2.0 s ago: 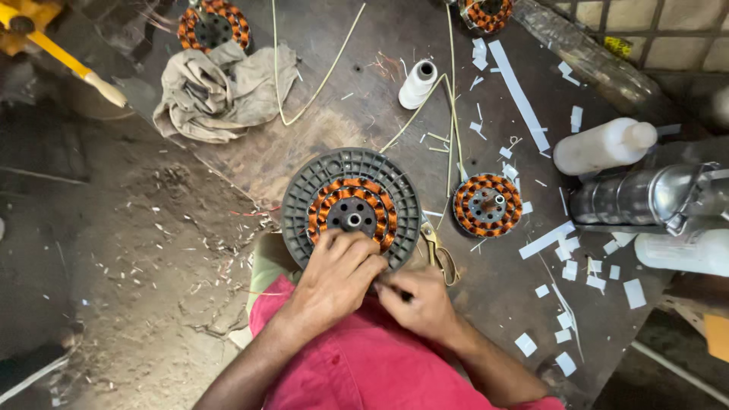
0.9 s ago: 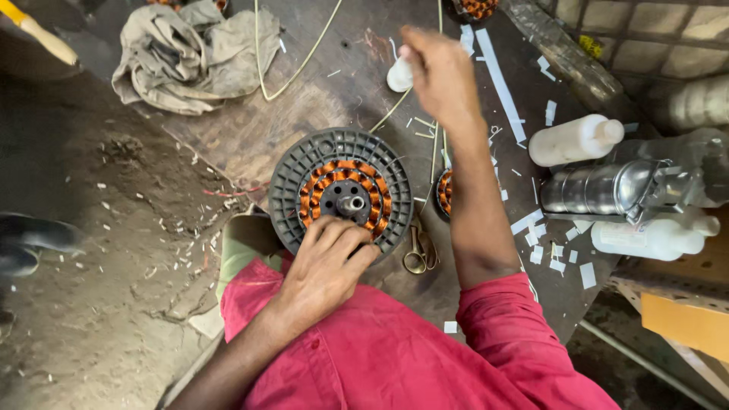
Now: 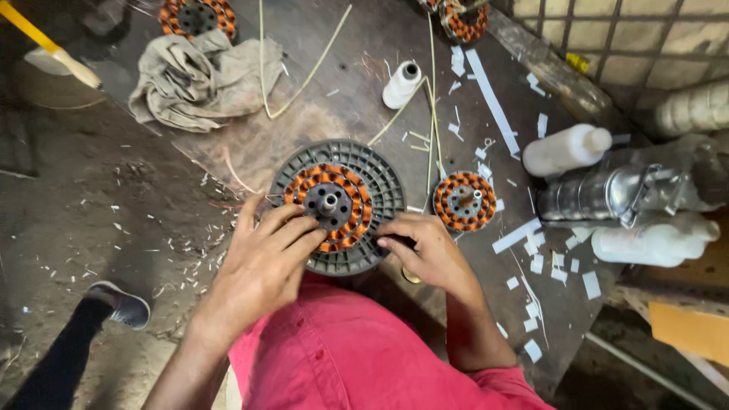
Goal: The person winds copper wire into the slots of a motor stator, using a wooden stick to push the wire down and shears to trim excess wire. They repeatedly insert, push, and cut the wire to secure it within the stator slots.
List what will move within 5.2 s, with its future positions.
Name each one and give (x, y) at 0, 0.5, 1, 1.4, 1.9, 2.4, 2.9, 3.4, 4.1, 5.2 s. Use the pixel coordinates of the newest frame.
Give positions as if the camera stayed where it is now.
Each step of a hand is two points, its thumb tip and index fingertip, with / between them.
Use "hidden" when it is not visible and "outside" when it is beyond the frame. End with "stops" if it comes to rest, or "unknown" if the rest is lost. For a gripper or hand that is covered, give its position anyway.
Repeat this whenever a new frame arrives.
left hand: (301, 255)/(323, 230) (328, 261)/(337, 237) (359, 265)/(370, 249) (360, 261)/(373, 243) (365, 263)/(373, 247) (361, 265)/(372, 249) (367, 266)/(372, 249) (362, 264)/(374, 249) (373, 297)/(391, 287) (353, 261)/(370, 250)
right hand: (382, 239)/(380, 230) (385, 262)/(381, 255) (384, 268)/(382, 261) (378, 266)/(380, 261) (392, 247)/(392, 248) (390, 265)/(387, 263) (370, 274)/(372, 271) (389, 267)/(389, 266) (388, 268)/(382, 268) (382, 275)/(381, 271)

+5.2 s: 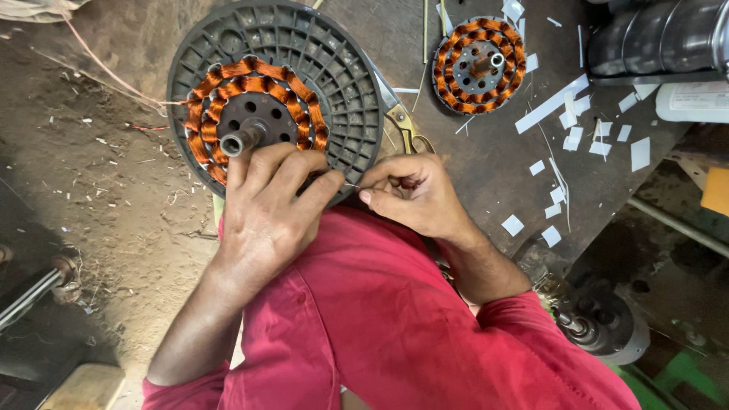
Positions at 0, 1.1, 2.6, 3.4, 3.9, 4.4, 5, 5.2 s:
large copper-wound stator with shaft: (256, 125) (260, 128) (253, 126) (243, 123) (265, 124) (258, 111) (249, 111) (243, 113)
left hand: (319, 190)/(337, 174) (333, 189)/(341, 172) (325, 189)/(336, 170) (293, 241)/(302, 218) (238, 241)/(219, 242) (316, 243)/(286, 217) (278, 236)/(265, 209) (295, 194)/(291, 170)
right hand: (364, 196)/(363, 189) (350, 197)/(351, 195) (389, 103)/(390, 98) (294, 6)/outside (270, 149)/(267, 120) (263, 113)/(231, 107) (320, 199)/(342, 176) (330, 196)/(346, 191)

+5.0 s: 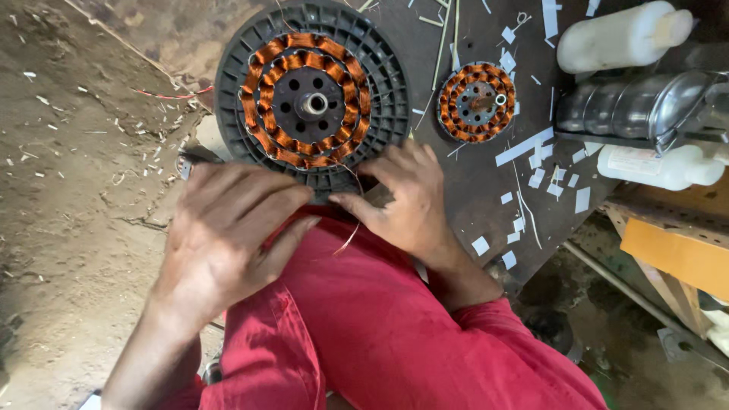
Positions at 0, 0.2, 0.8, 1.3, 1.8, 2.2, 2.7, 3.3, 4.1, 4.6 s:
left hand: (307, 223)/(302, 195) (328, 186)/(333, 163) (337, 189)/(343, 166) (341, 199)/(354, 179) (345, 207)/(363, 190) (345, 220)/(361, 202) (347, 235)/(369, 216) (366, 238)/(378, 225) (367, 260)/(377, 253) (343, 283)/(366, 267)
right hand: (343, 195)/(368, 176) (354, 194)/(370, 191) (356, 196)/(370, 194) (358, 197)/(368, 195) (372, 201)/(381, 200) (374, 219)/(379, 219) (383, 224)/(388, 228) (393, 241)/(398, 242) (433, 246)/(436, 248) (455, 213)/(449, 197)

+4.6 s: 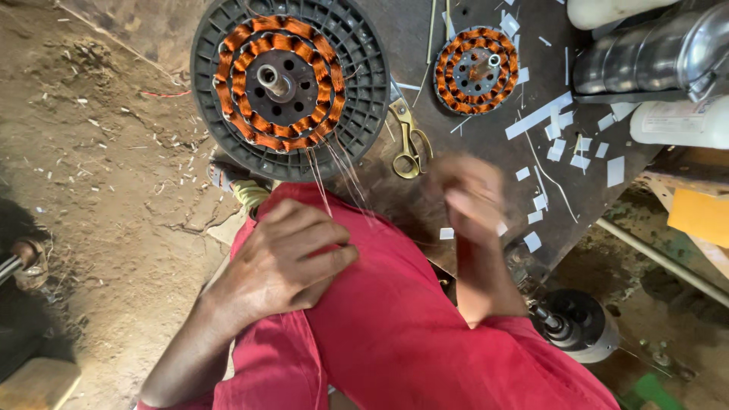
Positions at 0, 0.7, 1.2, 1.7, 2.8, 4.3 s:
large copper-wound stator with shaft: (280, 84) (279, 109) (240, 45) stops
brass-handled shears: (404, 125) (404, 125) (404, 125) (404, 125) (399, 199) (440, 194)
bunch of copper wire ends: hidden (381, 247) (320, 241) (327, 255) (334, 256) outside
left hand: (332, 272)/(351, 254) (323, 200)/(254, 132) (298, 209)/(318, 191) (322, 226)/(336, 232) (334, 245)/(344, 251) outside
right hand: (443, 196)/(436, 181) (319, 210)/(318, 208) (315, 250)/(307, 248) (400, 212)/(377, 197) (379, 211)/(358, 201) (404, 197)/(403, 187)

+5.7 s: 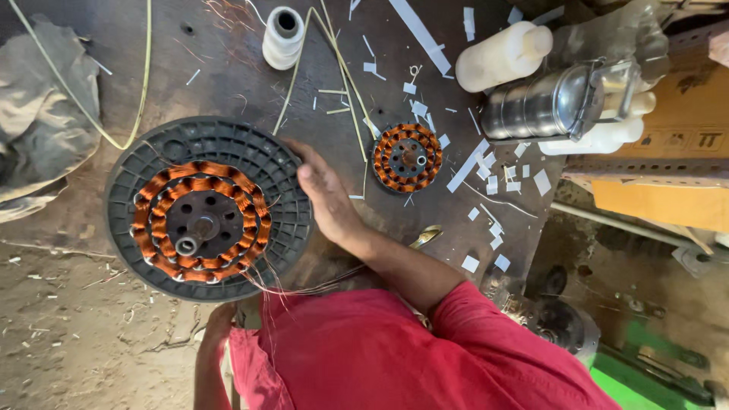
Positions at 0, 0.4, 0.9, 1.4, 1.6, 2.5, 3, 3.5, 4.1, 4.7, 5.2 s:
brass-handled shears: (412, 245) (412, 245) (412, 245) (412, 245) (412, 245) (412, 245) (390, 265) (403, 257) (391, 252) stops
short cream insulation sleeve: (364, 180) (364, 180) (364, 180) (364, 180) (364, 180) (319, 211) (292, 229) (310, 217) (317, 220) stops
left hand: (241, 286)/(252, 288) (261, 275)/(258, 275) (267, 300)/(255, 295) (234, 315)/(211, 309) (262, 326)/(247, 315) (387, 274)/(396, 259) (344, 265)/(347, 257) (338, 268)/(343, 249) (346, 271)/(353, 252) stops
right hand: (306, 167)/(282, 144) (320, 207)/(323, 201) (315, 216)/(321, 206) (286, 240)/(282, 232) (282, 231)/(278, 230) (401, 282)/(398, 265) (379, 302)/(367, 284) (381, 275)/(386, 269) (371, 273)/(368, 265) (371, 270)/(368, 260) (368, 272)/(360, 264)

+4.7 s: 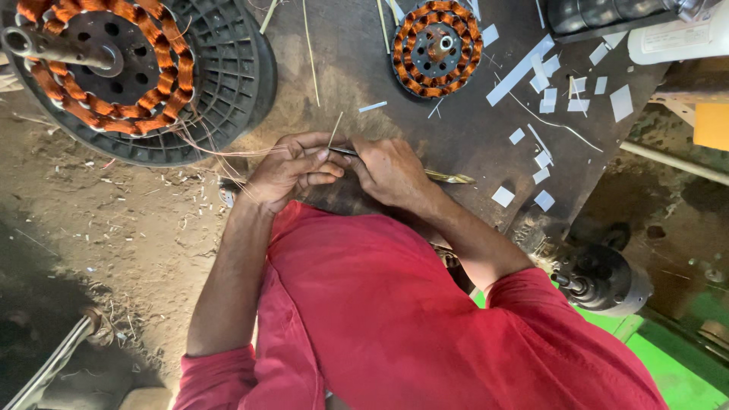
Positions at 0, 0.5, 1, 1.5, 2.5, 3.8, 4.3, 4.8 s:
brass-handled shears: (399, 166) (398, 166) (402, 168) (400, 170) (444, 178) (417, 164) (393, 188) (402, 217)
short cream insulation sleeve: (335, 131) (335, 133) (338, 136) (335, 153) (353, 125) (352, 127) (351, 161) hidden
left hand: (327, 153)/(343, 140) (331, 153)/(344, 140) (332, 161)/(350, 145) (334, 158)/(348, 141) (342, 129)/(352, 123) (358, 128)/(361, 128) (324, 177)/(325, 172) (190, 195)/(192, 190)
right hand: (358, 161)/(357, 149) (351, 160)/(345, 151) (352, 167)/(352, 160) (355, 162)/(352, 148) (393, 160)/(398, 163) (371, 136)/(376, 134) (343, 178)/(344, 148) (277, 94)/(275, 90)

